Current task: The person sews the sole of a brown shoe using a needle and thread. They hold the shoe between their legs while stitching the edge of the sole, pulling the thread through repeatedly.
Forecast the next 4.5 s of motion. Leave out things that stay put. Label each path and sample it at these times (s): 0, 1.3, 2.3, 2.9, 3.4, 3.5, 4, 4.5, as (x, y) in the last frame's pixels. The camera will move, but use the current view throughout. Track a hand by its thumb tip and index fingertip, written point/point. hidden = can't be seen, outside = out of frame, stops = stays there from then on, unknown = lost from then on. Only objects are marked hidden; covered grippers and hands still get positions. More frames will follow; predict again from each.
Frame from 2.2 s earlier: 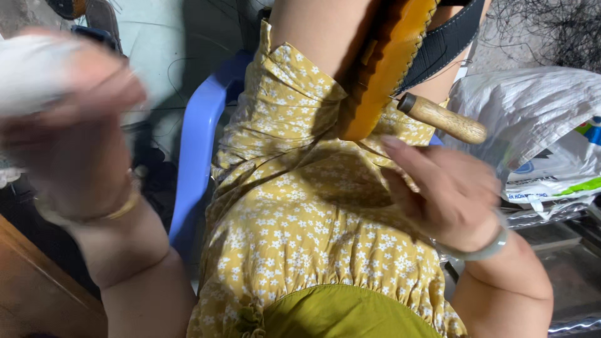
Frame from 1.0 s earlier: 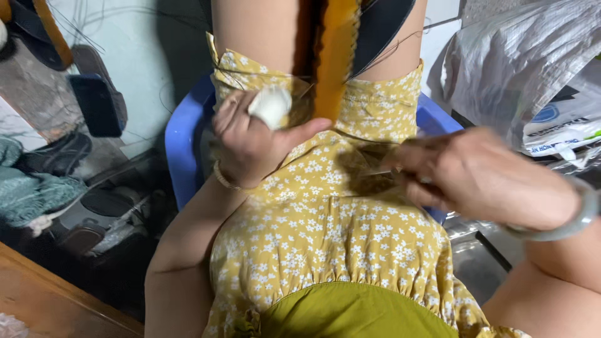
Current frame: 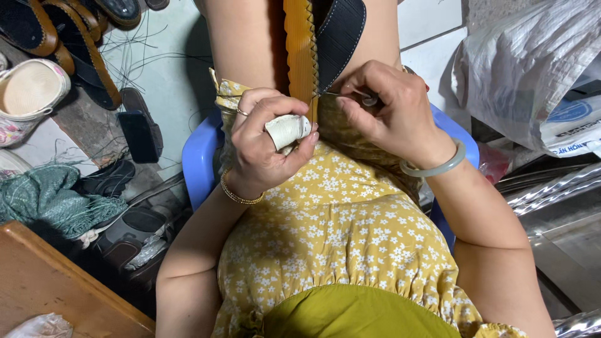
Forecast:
black sandal with tan-brown sole: (315, 52) (312, 59) (297, 55) (294, 64) (277, 64) (270, 60) (308, 57) (314, 41)
wooden-handled sewing awl: (369, 99) (491, 66) hidden (340, 65) (312, 57) (311, 46) (329, 84) (348, 67)
length of black thread: (327, 93) (298, 124) (261, 108) (253, 93) hidden hidden hidden hidden
left hand: (317, 130)/(305, 122) (272, 160)/(261, 152) (255, 115)/(250, 115) (176, 88)/(194, 86) unknown
right hand: (342, 101)/(351, 99) (461, 49)/(451, 48) (287, 145)/(277, 139) (291, 61)/(310, 74) (273, 39)/(290, 69) (275, 33)/(292, 62) (304, 54)/(308, 68) (305, 53)/(325, 81)

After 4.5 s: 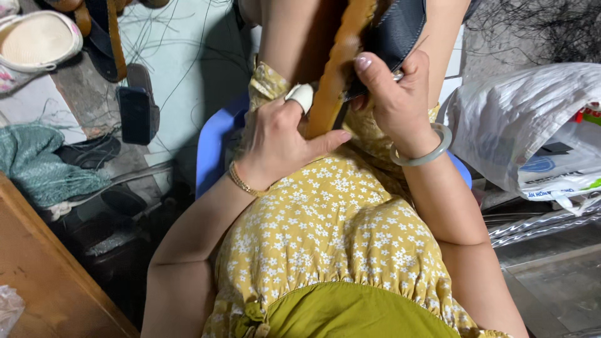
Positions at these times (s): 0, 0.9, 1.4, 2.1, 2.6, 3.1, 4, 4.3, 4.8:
black sandal with tan-brown sole: (362, 52) (370, 101) (386, 59) (400, 74) (391, 72) (382, 59) (382, 59) (384, 51) (376, 60)
wooden-handled sewing awl: (394, 79) hidden hidden hidden hidden (344, 152) (590, 85) (540, 89) (458, 95)
length of black thread: hidden hidden hidden hidden hidden hidden hidden (311, 18) (316, 30)
spool of black thread: hidden hidden hidden (270, 64) (270, 66) (231, 46) stops
left hand: (345, 136)/(304, 112) (211, 7)/(235, 9) (372, 113)/(349, 106) (146, 51)/(145, 62) (266, 63)/(266, 63) (275, 119)/(304, 74) (49, 27)/(79, 34) (383, 88)/(338, 91) (371, 115)/(335, 122)
right hand: (357, 59)/(366, 88) (470, 117)/(461, 106) (471, 65)/(472, 56) (445, 26)/outside (458, 44)/outside (322, 167)/(305, 140) (548, 52)/(533, 67) outside (443, 108)/(438, 80)

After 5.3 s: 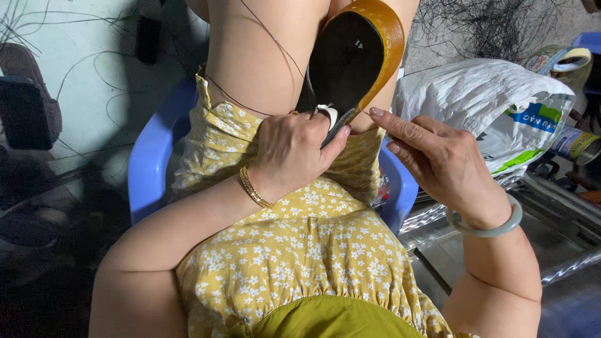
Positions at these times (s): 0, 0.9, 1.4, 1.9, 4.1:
black sandal with tan-brown sole: (346, 75) (348, 82) (343, 92) stops
wooden-handled sewing awl: (399, 136) (405, 126) (419, 158) (399, 150) hidden
length of black thread: (277, 45) (309, 53) (334, 100) hidden (283, 106)
left hand: (347, 135)/(318, 142) (337, 133)/(342, 144) (325, 304)/(342, 263) outside (251, 114)/(242, 97)
right hand: (392, 148)/(379, 117) (385, 129)/(377, 115) (357, 232)/(360, 225) (382, 149)/(400, 119) (372, 93)/(369, 88)

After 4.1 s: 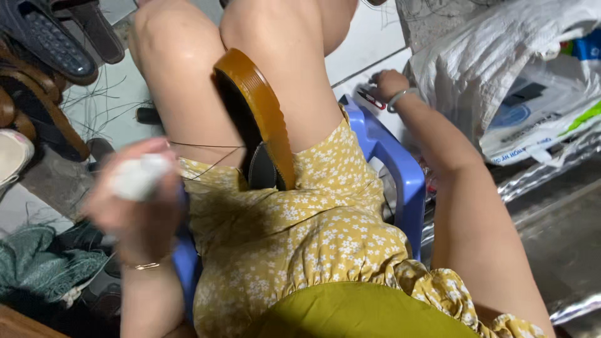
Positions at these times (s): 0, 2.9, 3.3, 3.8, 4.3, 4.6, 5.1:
black sandal with tan-brown sole: (258, 120) (258, 120) (269, 105) (273, 89) (271, 85) (267, 88) (234, 100)
wooden-handled sewing awl: hidden hidden hidden (316, 128) (310, 119) (297, 120) (299, 121)
length of black thread: (211, 147) (189, 119) (178, 136) (178, 136) (178, 136) (178, 136) (224, 127)
left hand: (166, 165)/(161, 153) (20, 138)/(45, 137) (290, 138)/(224, 46) (300, 126)/(238, 41) (297, 118)/(239, 41) (298, 119)/(237, 45) (213, 130)/(215, 99)
right hand: (369, 92)/(366, 87) (410, 92)/(403, 84) (403, 76)/(401, 64) (331, 143)/(297, 112) (325, 134)/(291, 103) (305, 129)/(285, 109) (299, 125)/(305, 120)

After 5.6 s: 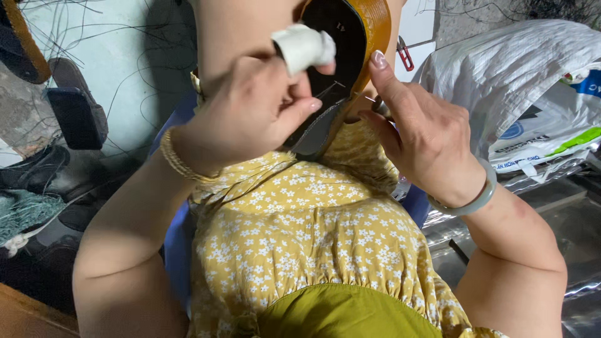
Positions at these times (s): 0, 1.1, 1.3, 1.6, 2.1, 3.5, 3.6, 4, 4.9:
black sandal with tan-brown sole: (340, 70) (335, 86) (327, 98) (331, 92) (334, 95) (328, 69) (328, 69) (334, 68) (327, 74)
wooden-handled sewing awl: (382, 108) (410, 115) (380, 123) (400, 131) (465, 108) (402, 117) (394, 110) (395, 112) (381, 100)
length of black thread: (327, 89) (362, 96) (360, 91) (367, 86) (395, 75) hidden (256, 44) (318, 78) (234, 85)
left hand: (317, 103)/(319, 79) (353, 100)/(369, 48) (362, 81)/(357, 38) (347, 85)/(358, 42) (316, 115)/(333, 86) unknown
right hand: (369, 109)/(378, 69) (372, 126)/(384, 96) (405, 70)/(402, 88) (414, 82)/(407, 105) (454, 127)/(460, 73) (397, 129)/(374, 86) (388, 118)/(365, 78) (391, 120)/(367, 78) (371, 105)/(393, 94)

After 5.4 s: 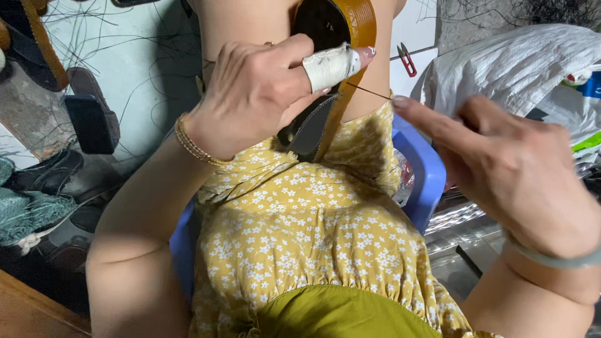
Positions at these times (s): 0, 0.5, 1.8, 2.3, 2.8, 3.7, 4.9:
black sandal with tan-brown sole: (329, 80) (326, 80) (326, 80) (326, 80) (326, 80) (320, 71) (321, 76)
wooden-handled sewing awl: (446, 127) (461, 141) (395, 108) (455, 131) (404, 97) (376, 96) (483, 172)
length of black thread: (362, 89) hidden hidden (303, 61) (264, 45) (323, 70) (366, 89)
right hand: (442, 134)/(410, 100) (443, 140)/(438, 136) (376, 103)/(375, 83) (488, 94)/(468, 122) (404, 107)/(373, 67) (368, 99)/(360, 83) (441, 178)/(432, 170)

